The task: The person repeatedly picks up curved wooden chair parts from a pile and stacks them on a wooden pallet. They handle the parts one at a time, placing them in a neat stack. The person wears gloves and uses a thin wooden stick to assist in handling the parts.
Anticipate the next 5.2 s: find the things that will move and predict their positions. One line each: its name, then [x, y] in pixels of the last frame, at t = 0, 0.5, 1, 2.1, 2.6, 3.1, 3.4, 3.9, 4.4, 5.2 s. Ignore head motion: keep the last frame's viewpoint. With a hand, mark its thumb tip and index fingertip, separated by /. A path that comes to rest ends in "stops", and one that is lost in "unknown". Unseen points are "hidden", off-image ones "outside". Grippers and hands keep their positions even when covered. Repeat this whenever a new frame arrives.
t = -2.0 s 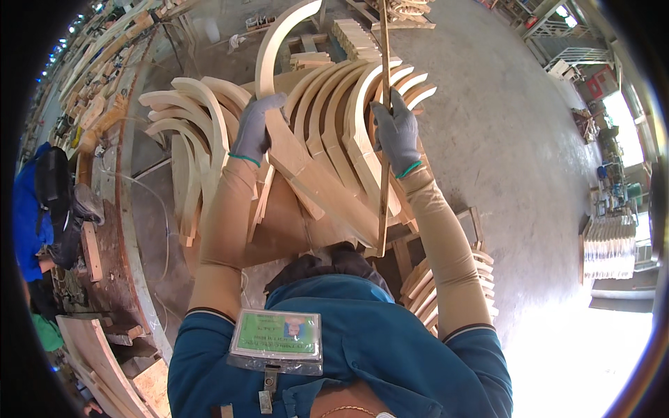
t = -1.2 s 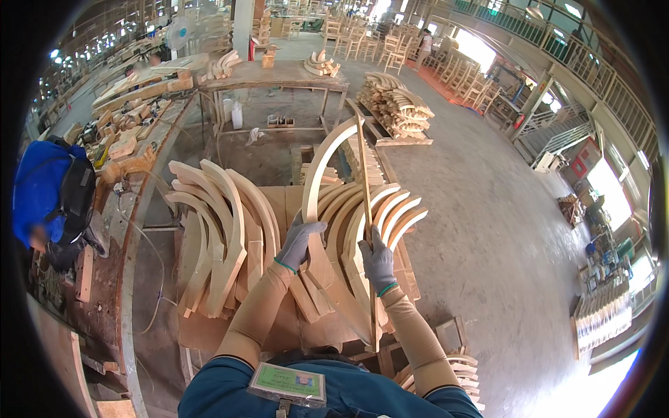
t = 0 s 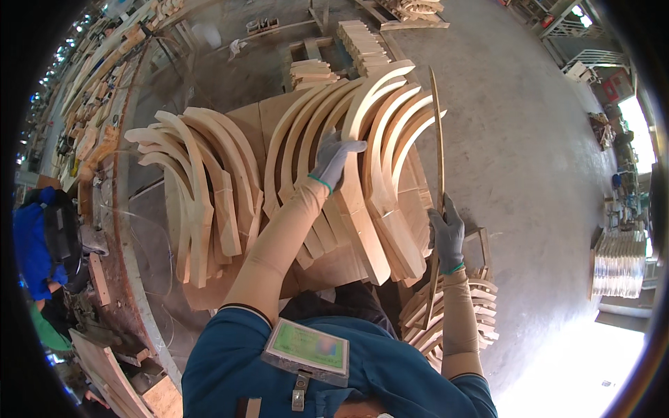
thin wooden stick: [441, 199] [418, 180] [443, 184] [324, 216] [311, 206] [378, 192] [445, 188] [459, 171] [437, 155] [313, 179]
curved wooden chair part: [271, 188] [271, 188] [263, 195] [207, 279] [216, 272] [236, 245] [268, 205] [316, 171] [314, 181] [314, 181]
curved wooden chair part: [286, 183] [286, 183] [286, 183] [286, 183] [286, 183] [286, 183] [286, 183] [286, 183] [278, 181] [203, 241]
left hand: [364, 146]/[361, 133] [294, 141]/[272, 132] [266, 167]/[261, 160] [213, 200]/[217, 200] [235, 209]/[230, 192] [248, 182]/[249, 175] [280, 153]/[278, 146] [312, 144]/[303, 143] [287, 159]/[278, 155] [205, 169]/[207, 172]
right hand: [431, 212]/[441, 195] [415, 209]/[422, 191] [436, 215]/[441, 197] [319, 231]/[331, 200] [312, 237]/[323, 206] [376, 224]/[388, 195] [437, 230]/[446, 207] [454, 206]/[459, 192] [433, 194]/[438, 177] [299, 180]/[316, 154]

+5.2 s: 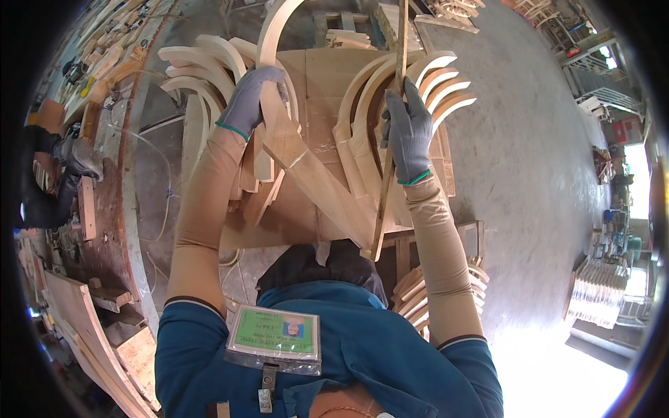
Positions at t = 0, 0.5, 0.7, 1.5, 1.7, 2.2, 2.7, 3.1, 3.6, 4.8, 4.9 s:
thin wooden stick: [398, 99] [375, 99] [371, 97] [486, 134] [491, 140] [488, 140] [480, 143] [429, 106] [404, 122] [417, 116] [434, 121]
curved wooden chair part: [278, 125] [273, 143] [277, 134] [356, 121] [365, 130] [366, 136] stops
curved wooden chair part: [342, 131] [342, 131] [342, 131] [342, 131] [342, 131] [343, 137] [321, 116] [308, 122] [280, 144] [304, 134] [304, 134]
left hand: [280, 71]/[278, 76] [291, 100]/[287, 85] [296, 99]/[290, 81] [365, 88]/[360, 86] [372, 97]/[366, 94] [348, 115]/[339, 109] [332, 87]/[321, 85] [308, 63]/[307, 72] [285, 89]/[286, 95] [303, 93]/[303, 90] [309, 92]/[309, 89]
right hand: [391, 94]/[401, 82] [367, 125]/[381, 105] [365, 125]/[380, 105] [476, 162]/[483, 150] [483, 164]/[488, 154] [482, 166]/[486, 156] [473, 165]/[478, 154] [427, 100]/[435, 88] [398, 122]/[410, 105] [402, 132]/[418, 113] [423, 139]/[438, 123]

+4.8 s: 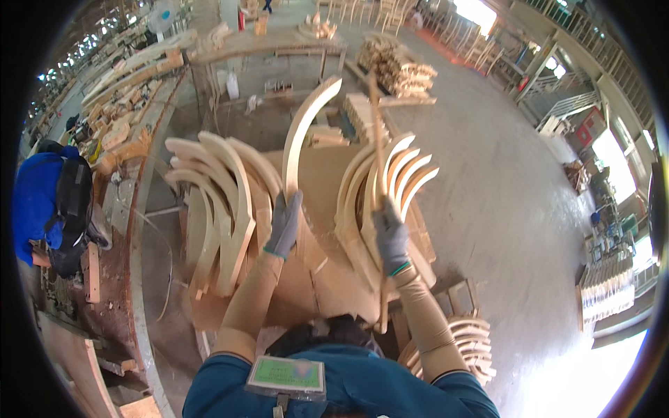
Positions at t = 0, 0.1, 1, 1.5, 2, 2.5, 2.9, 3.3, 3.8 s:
thin wooden stick: [383, 199] [396, 199] [413, 188] [362, 203] [332, 235] [344, 242] [354, 216] [322, 191] [278, 192]
curved wooden chair part: [299, 225] [299, 225] [339, 223] [339, 223] [339, 223] [339, 223] [339, 223] hidden hidden
curved wooden chair part: [245, 214] [245, 214] [245, 214] [236, 197] [221, 213] [259, 203] [248, 187] [238, 187] [243, 210]
left hand: [295, 193]/[293, 190] [299, 191]/[298, 188] [318, 187]/[293, 174] [249, 189]/[243, 194] [221, 171]/[239, 186] [254, 155]/[265, 172] [247, 145]/[245, 154] [213, 142]/[216, 147] [210, 164]/[220, 162]
right hand: [373, 213]/[383, 196] [390, 216]/[400, 200] [414, 216]/[417, 207] [365, 239]/[371, 224] [326, 270]/[337, 249] [333, 261]/[351, 237] [342, 238]/[357, 217] [317, 206]/[329, 179] [275, 199]/[283, 172]

